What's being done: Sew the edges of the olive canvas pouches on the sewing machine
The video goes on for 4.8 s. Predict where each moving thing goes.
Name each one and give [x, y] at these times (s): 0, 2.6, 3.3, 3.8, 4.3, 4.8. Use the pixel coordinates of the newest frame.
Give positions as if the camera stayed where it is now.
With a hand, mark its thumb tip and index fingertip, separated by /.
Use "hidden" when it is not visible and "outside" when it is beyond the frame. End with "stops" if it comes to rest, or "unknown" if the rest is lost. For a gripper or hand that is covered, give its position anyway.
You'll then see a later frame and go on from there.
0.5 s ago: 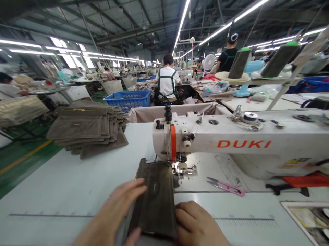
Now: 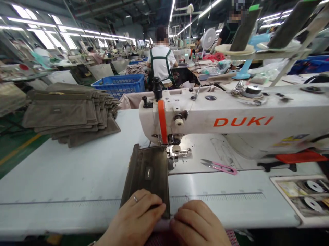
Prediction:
olive canvas pouch: [148, 181] [148, 175] [147, 165] [147, 154] [144, 143] [145, 138]
left hand: [155, 213]/[166, 209] [156, 202]/[164, 205] [158, 195]/[165, 198] [158, 173]/[167, 175] [160, 157]/[167, 159] [159, 151]/[164, 155]
right hand: [177, 228]/[173, 224] [174, 206]/[168, 212] unknown

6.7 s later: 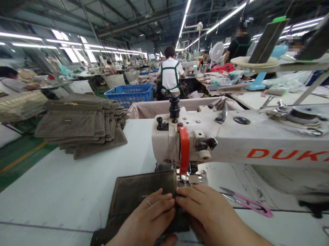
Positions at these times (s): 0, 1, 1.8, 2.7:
olive canvas pouch: [141, 202] [142, 171] [143, 169] [144, 164]
left hand: [175, 233]/[178, 211] [171, 190]/[175, 181] [169, 187]/[172, 188] [171, 178]/[175, 181]
right hand: [190, 209]/[175, 202] [192, 193]/[180, 184] [187, 191]/[182, 186] [185, 182]/[178, 182]

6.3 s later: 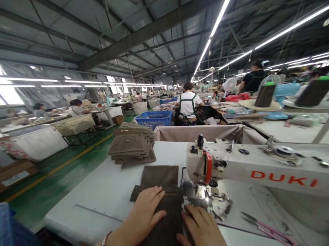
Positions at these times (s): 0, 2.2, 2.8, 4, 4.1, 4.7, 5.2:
olive canvas pouch: [159, 195] [166, 189] [170, 197] [172, 196] [173, 198] [173, 195] [172, 189]
left hand: [164, 212]/[167, 194] [191, 178]/[192, 178] [191, 200]/[199, 195] [195, 214]/[200, 198] [194, 233]/[199, 203] [189, 209]/[204, 204] [193, 209]/[204, 205]
right hand: [184, 232]/[183, 214] [197, 210]/[195, 211] [203, 223]/[195, 215] [212, 224]/[201, 219] [232, 228]/[210, 214] [210, 229]/[200, 226] [207, 227]/[196, 221]

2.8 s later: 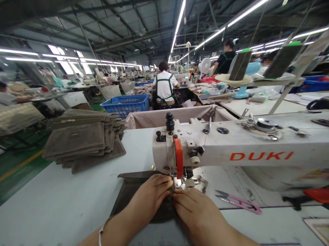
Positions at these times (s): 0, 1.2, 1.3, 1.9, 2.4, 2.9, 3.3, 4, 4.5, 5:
olive canvas pouch: [141, 195] [143, 194] [145, 197] [143, 194] [143, 186] [144, 184] [144, 183] [144, 182] stops
left hand: [167, 191]/[175, 184] [171, 205]/[176, 187] [170, 226]/[175, 192] [163, 204]/[179, 195] [168, 201]/[180, 194] [169, 206]/[177, 202] [171, 205]/[178, 205] [172, 208]/[178, 206] [174, 206]/[180, 208] [170, 207]/[176, 207]
right hand: [178, 213]/[170, 207] [188, 213]/[176, 212] [207, 212]/[185, 204] [185, 221]/[174, 221] [182, 219]/[171, 215] [194, 214]/[184, 217] [192, 213]/[180, 212] [192, 215]/[179, 214] [195, 215]/[178, 211] [192, 211]/[173, 204]

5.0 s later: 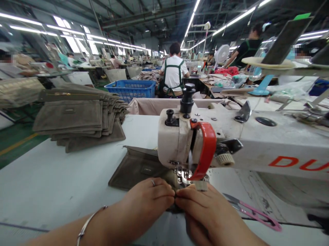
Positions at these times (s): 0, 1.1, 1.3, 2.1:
olive canvas pouch: [141, 171] [144, 153] [144, 154] [145, 211]
left hand: [169, 205]/[175, 205] [172, 173]/[174, 174] [171, 170]/[173, 175] [163, 188]/[168, 190]
right hand: [194, 214]/[173, 203] [187, 197]/[176, 184] [187, 197]/[176, 184] [183, 204]/[175, 191]

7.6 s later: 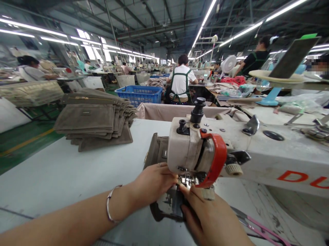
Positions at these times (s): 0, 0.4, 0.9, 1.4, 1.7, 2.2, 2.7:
olive canvas pouch: [158, 157] [158, 154] [138, 194] [142, 205] [144, 207] [144, 190] [146, 176]
left hand: [177, 181]/[177, 187] [175, 177]/[177, 182] [176, 188]/[181, 190] [166, 238]/[176, 202] outside/[178, 228] [174, 221]/[184, 210] [177, 200]/[182, 194]
right hand: [190, 209]/[179, 188] [189, 205]/[180, 190] [191, 206]/[179, 195] [191, 219]/[180, 217] [190, 221]/[181, 215] [192, 211]/[179, 199] [197, 206]/[183, 190]

